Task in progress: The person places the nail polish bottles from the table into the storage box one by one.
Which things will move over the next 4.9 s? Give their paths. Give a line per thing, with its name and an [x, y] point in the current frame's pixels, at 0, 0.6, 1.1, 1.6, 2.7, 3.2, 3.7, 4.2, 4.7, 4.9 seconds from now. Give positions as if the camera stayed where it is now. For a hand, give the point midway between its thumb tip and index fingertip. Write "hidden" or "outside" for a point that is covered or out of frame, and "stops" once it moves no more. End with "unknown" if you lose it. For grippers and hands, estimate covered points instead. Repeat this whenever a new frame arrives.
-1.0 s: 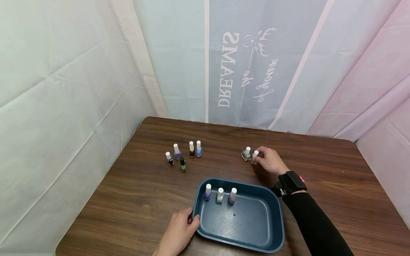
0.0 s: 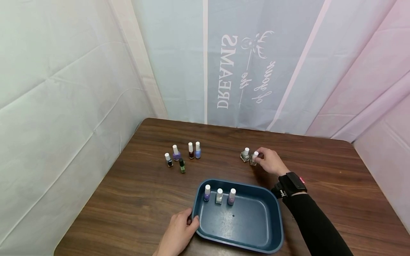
clear nail polish bottle with white cap: [254, 159] [256, 158] [256, 159] [256, 160] [255, 160] [254, 160] [253, 163] [252, 165] [250, 168] [248, 170]
right hand: [259, 158] [260, 159] [261, 159] [261, 161] [260, 161] [258, 161] [257, 164] [256, 167] [253, 170] [252, 171]

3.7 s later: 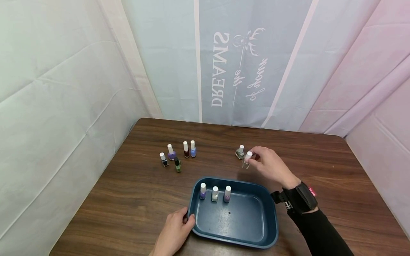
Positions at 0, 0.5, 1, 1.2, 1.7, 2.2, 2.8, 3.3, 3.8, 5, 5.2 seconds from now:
clear nail polish bottle with white cap: [247, 160] [246, 162] [244, 165] [243, 167] [242, 170] [241, 175] [242, 179] [243, 182] [243, 186] [240, 193] [240, 194]
right hand: [251, 161] [251, 164] [248, 167] [247, 168] [245, 171] [244, 176] [246, 181] [247, 183] [247, 187] [243, 193] [244, 194]

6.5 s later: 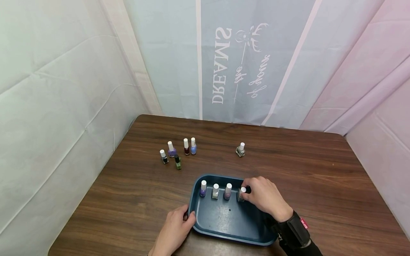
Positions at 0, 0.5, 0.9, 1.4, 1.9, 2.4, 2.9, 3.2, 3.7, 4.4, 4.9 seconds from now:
right hand: [245, 195] [244, 195] [244, 195] [245, 195] [245, 194] [245, 193] [246, 189] [250, 183] [256, 172] [258, 167] [257, 161]

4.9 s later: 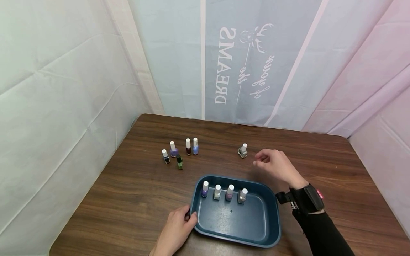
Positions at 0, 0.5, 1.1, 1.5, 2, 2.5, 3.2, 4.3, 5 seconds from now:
right hand: [260, 163] [259, 158] [257, 155] [254, 152] [251, 150] stops

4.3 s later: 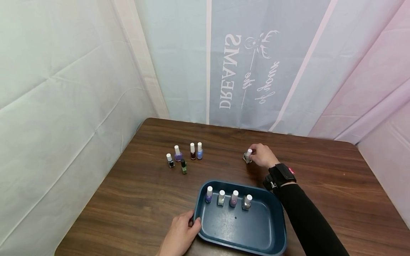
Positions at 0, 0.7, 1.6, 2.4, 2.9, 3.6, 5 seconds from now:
greenish glass nail polish bottle with white cap: [248, 156] [248, 156] [248, 156] [250, 155] [252, 155] [255, 156] [257, 158]
right hand: [253, 155] [253, 155] [253, 155] [255, 154] [258, 155] [261, 155] [262, 158]

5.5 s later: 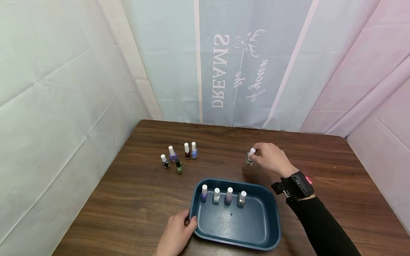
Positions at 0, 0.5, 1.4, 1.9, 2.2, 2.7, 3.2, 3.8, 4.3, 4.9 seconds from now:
greenish glass nail polish bottle with white cap: [250, 156] [252, 160] [255, 165] [258, 170] [258, 173] [259, 178] [260, 183] [260, 187] [260, 190] [259, 194]
right hand: [255, 157] [256, 160] [260, 165] [263, 170] [264, 174] [263, 179] [264, 184] [265, 187] [265, 191] [263, 196]

